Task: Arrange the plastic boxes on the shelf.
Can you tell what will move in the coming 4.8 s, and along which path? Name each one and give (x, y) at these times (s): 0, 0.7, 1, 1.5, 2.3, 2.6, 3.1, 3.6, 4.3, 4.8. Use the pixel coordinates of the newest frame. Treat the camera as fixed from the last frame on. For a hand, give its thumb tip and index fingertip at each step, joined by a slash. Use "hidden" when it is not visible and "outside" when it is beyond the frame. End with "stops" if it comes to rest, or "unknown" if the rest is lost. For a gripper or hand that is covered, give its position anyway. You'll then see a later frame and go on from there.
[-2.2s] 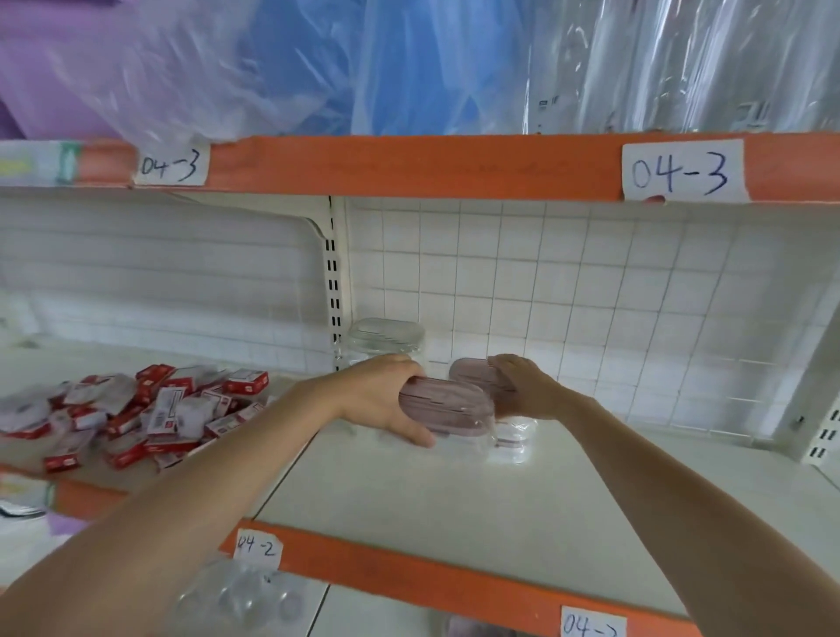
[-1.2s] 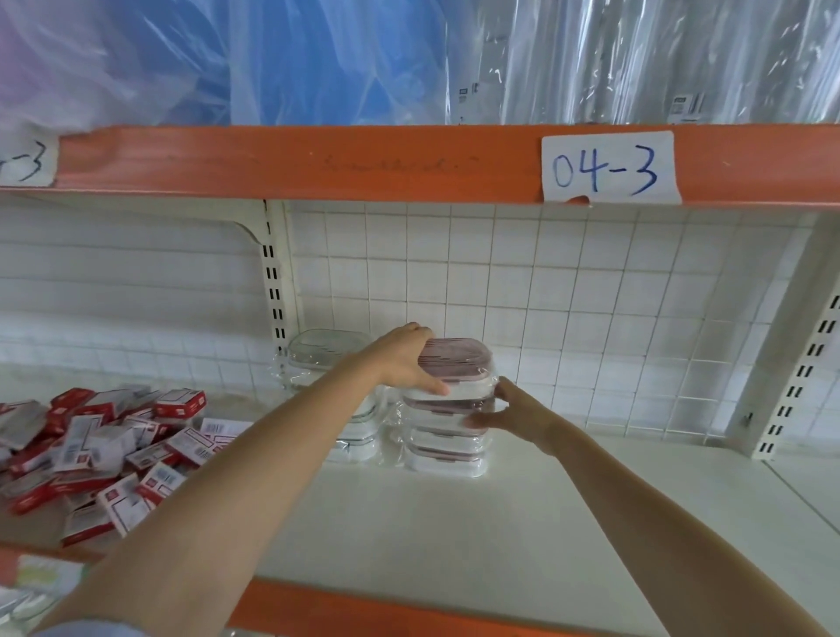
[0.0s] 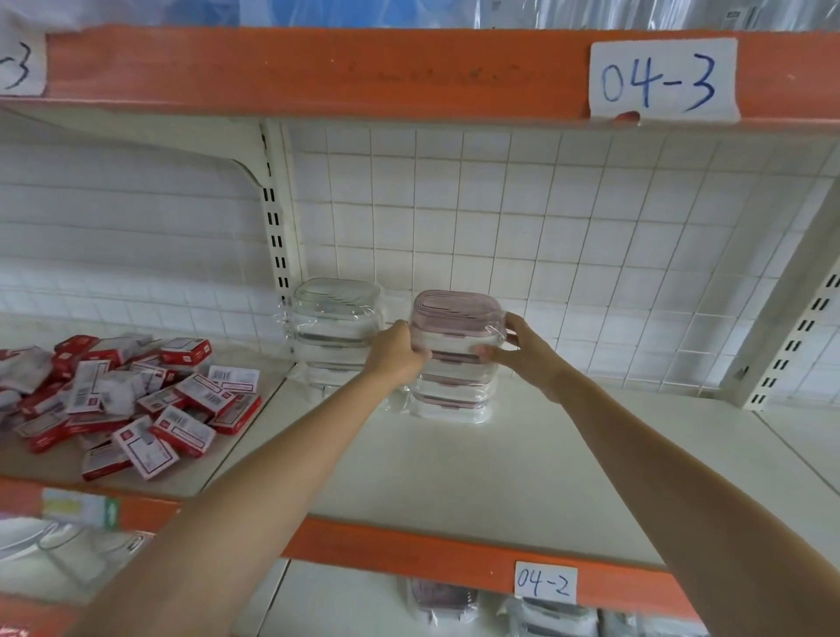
pink-lidded plastic box: hidden hidden hidden hidden (366, 510) (366, 510) (378, 499) (383, 510) outside outside
pink-lidded plastic box: (442, 598) (442, 598) (442, 598) (442, 598) (442, 598) (442, 598) (435, 590) (433, 594) outside outside
left hand: (422, 349)/(407, 341) (430, 361)/(423, 364) (419, 398)/(413, 383) (356, 503)/(358, 489) outside outside/(350, 614) (389, 519)/(373, 457) (385, 536)/(378, 469) outside outside
right hand: (474, 346)/(484, 317) (475, 380)/(484, 375) (493, 415)/(509, 389) (491, 505)/(480, 472) outside outside/(442, 619) (442, 624)/(447, 557) (427, 621)/(444, 559) outside outside

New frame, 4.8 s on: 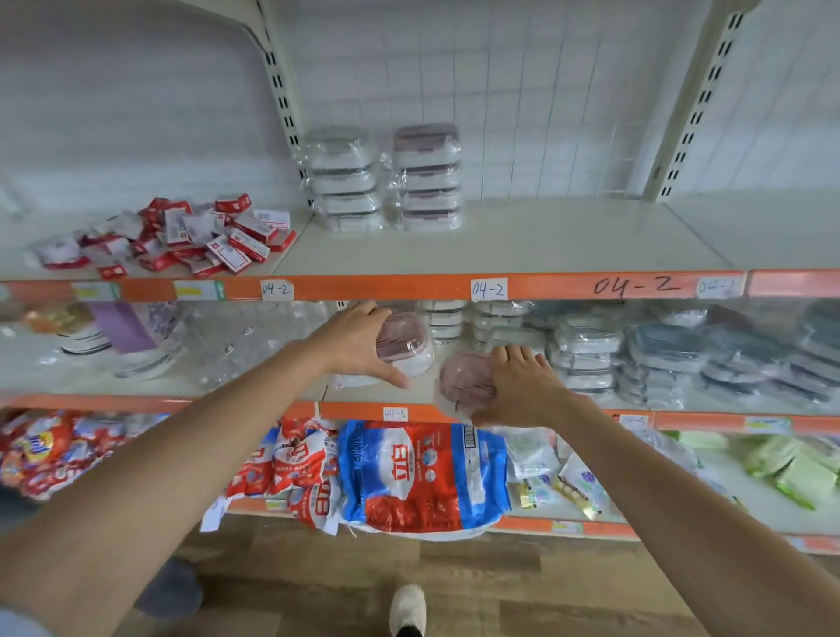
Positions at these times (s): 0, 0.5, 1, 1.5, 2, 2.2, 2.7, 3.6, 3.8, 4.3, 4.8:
pink-lidded plastic box: (400, 343) (381, 256) (364, 211) (431, 212) (431, 214) (425, 217) stops
pink-lidded plastic box: (470, 385) (449, 273) (420, 233) (426, 247) stops
left hand: (411, 384)/(390, 306) (395, 292)/(370, 239) (374, 242)/(355, 202) (440, 243)/(432, 192) (433, 243)/(424, 174) (410, 248)/(388, 193) (413, 248)/(403, 226) (386, 276)/(379, 264) (362, 332)/(363, 314) (348, 395)/(340, 380) (359, 363)/(349, 349)
right hand: (463, 415)/(490, 355) (446, 300)/(467, 247) (419, 256)/(427, 216) (466, 259)/(471, 219) (465, 257)/(466, 219) (451, 247)/(461, 202) (443, 236)/(443, 211) (448, 270)/(446, 241) (422, 327)/(424, 296) (395, 399)/(400, 363) (381, 353)/(386, 327)

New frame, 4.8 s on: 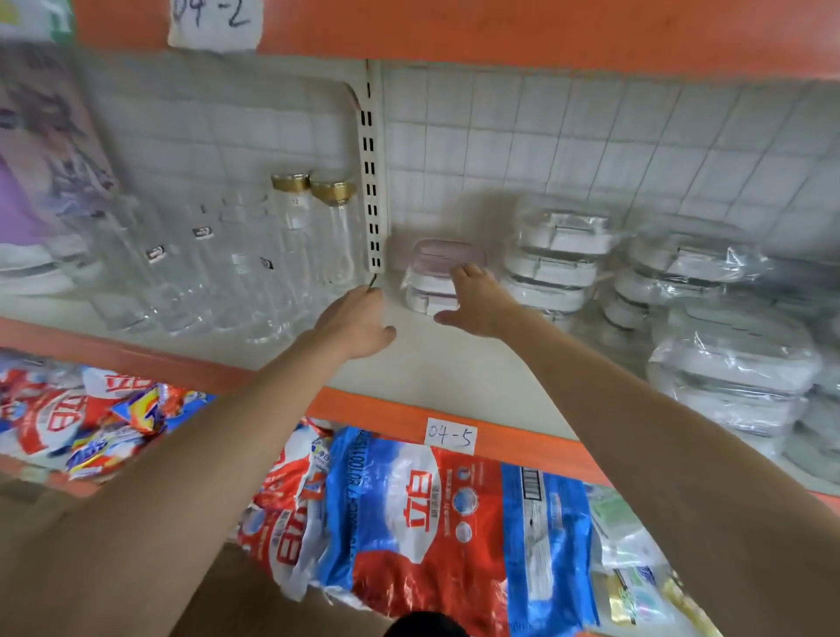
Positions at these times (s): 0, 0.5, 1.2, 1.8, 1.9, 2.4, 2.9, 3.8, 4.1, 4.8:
pink-lidded plastic box: (442, 265) (440, 269) (492, 357) (577, 414) (616, 430) hidden outside outside stops
pink-lidded plastic box: (432, 301) (432, 301) (442, 302) (417, 379) (414, 387) outside outside outside outside outside
left hand: (392, 325)/(377, 299) (379, 296)/(373, 296) (461, 321)/(432, 271) (445, 421)/(374, 340) (450, 445)/(366, 342) unknown
right hand: (436, 314)/(450, 270) (424, 297)/(448, 243) (478, 388)/(499, 329) (546, 475)/(601, 356) (581, 522)/(641, 354) unknown

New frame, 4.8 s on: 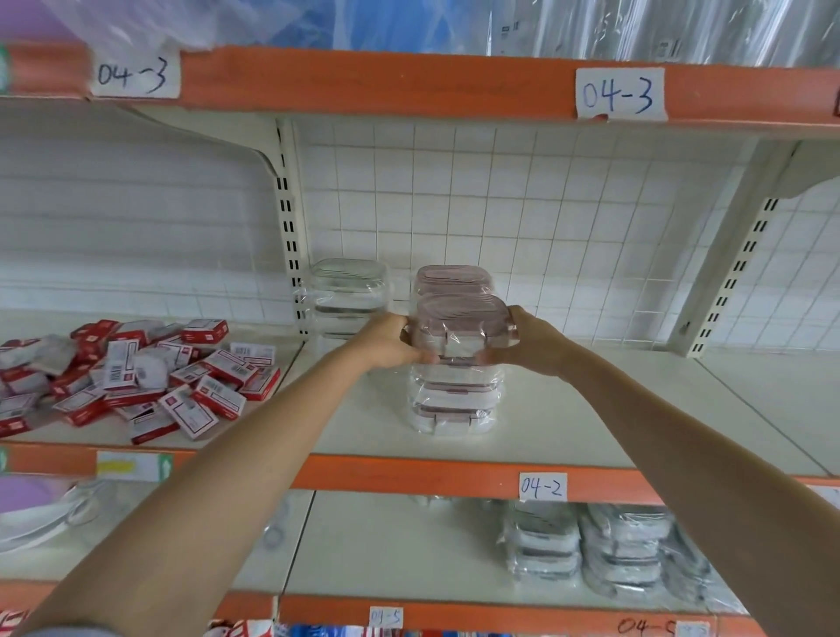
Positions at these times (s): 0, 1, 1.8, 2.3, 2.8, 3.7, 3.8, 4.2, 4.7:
green-lidded plastic box: (543, 527) (543, 527) (543, 527) (539, 523) (574, 610) outside outside outside (414, 485)
green-lidded plastic box: (542, 560) (542, 560) (542, 560) (542, 560) (544, 540) (550, 615) (545, 619) (412, 560) (320, 416)
left hand: (439, 366)/(422, 347) (491, 611)/(462, 569) (495, 571)/(475, 539) (496, 552)/(481, 512) (537, 546)/(521, 506) outside/(532, 573) outside/(523, 570) (416, 634)/(382, 504) (318, 449)/(306, 365)
right hand: (474, 361)/(494, 319) (587, 615)/(577, 542) (536, 565)/(542, 510) (534, 556)/(537, 487) outside/(575, 566) outside outside outside/(557, 559) (414, 534)/(412, 421)

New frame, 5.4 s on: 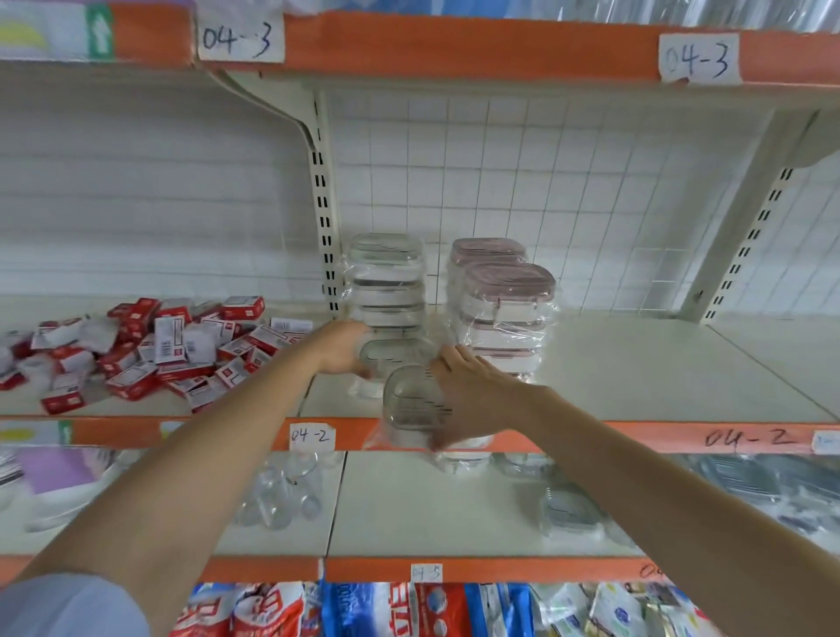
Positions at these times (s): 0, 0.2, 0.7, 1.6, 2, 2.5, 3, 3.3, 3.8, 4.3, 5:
green-lidded plastic box: (420, 405) (387, 361) (393, 345) stops
green-lidded plastic box: (392, 359) (392, 365) (392, 381) stops
green-lidded plastic box: (470, 411) (470, 411) (470, 411) (470, 411) (470, 411) (470, 411) (470, 411) (471, 413) (480, 418) (478, 451) (529, 603)
green-lidded plastic box: (467, 433) (467, 433) (467, 433) (467, 433) (467, 433) (467, 433) (467, 433) (467, 433) (464, 433) (434, 451) (433, 580)
left hand: (379, 376)/(374, 333) (312, 344)/(339, 324) (319, 342)/(334, 334) (378, 430)/(370, 412) (448, 544)/(438, 513) (452, 478)/(443, 454) (454, 441)/(442, 415) (448, 441)/(430, 405) (479, 449)/(465, 413) (452, 482)/(423, 435) outside/(408, 537)
right hand: (424, 447)/(429, 365) (387, 401)/(392, 326) (392, 379)/(390, 313) (435, 449)/(424, 407) (507, 569)/(491, 516) (483, 482)/(488, 447) (458, 426)/(465, 386) (464, 430)/(462, 386) (476, 437)/(482, 396) (469, 471)/(487, 420) outside/(539, 547)

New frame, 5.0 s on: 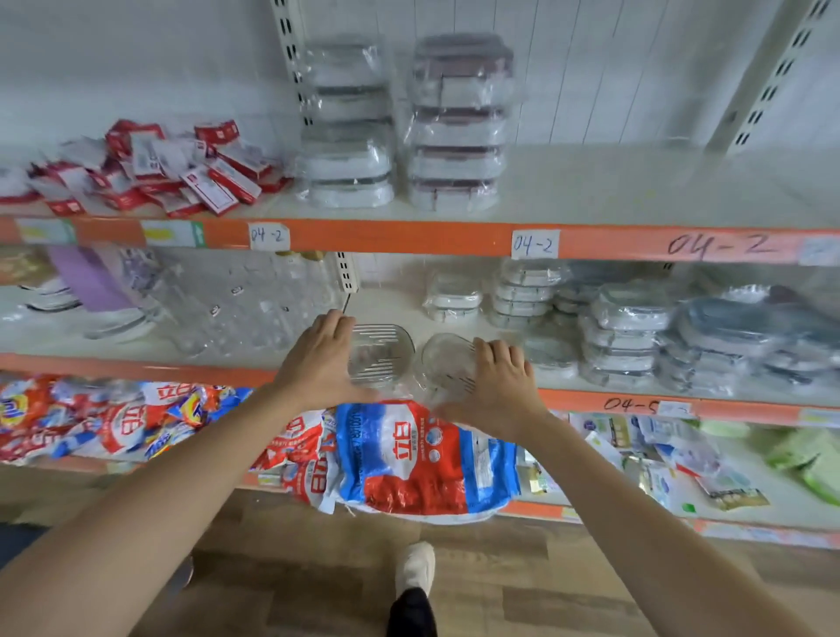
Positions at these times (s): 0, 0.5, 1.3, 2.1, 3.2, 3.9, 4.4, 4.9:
green-lidded plastic box: (449, 368) (410, 205) (325, 113) (328, 120) (328, 120) (328, 120) hidden hidden
green-lidded plastic box: (375, 357) (312, 213) (200, 100) (344, 63) (333, 70) (333, 70) hidden hidden
left hand: (385, 398)/(355, 322) (331, 259)/(277, 167) (211, 128)/(175, 68) (359, 82)/(349, 41) (431, 118)/(428, 83) (472, 359)/(461, 328) (481, 349)/(474, 325) (471, 299)/(458, 264)
right hand: (425, 402)/(473, 334) (386, 257)/(439, 166) (317, 144)/(335, 93) (426, 39)/(427, 36) (487, 104)/(489, 63) (529, 367)/(525, 322) (538, 374)/(540, 329) (499, 367)/(498, 324)

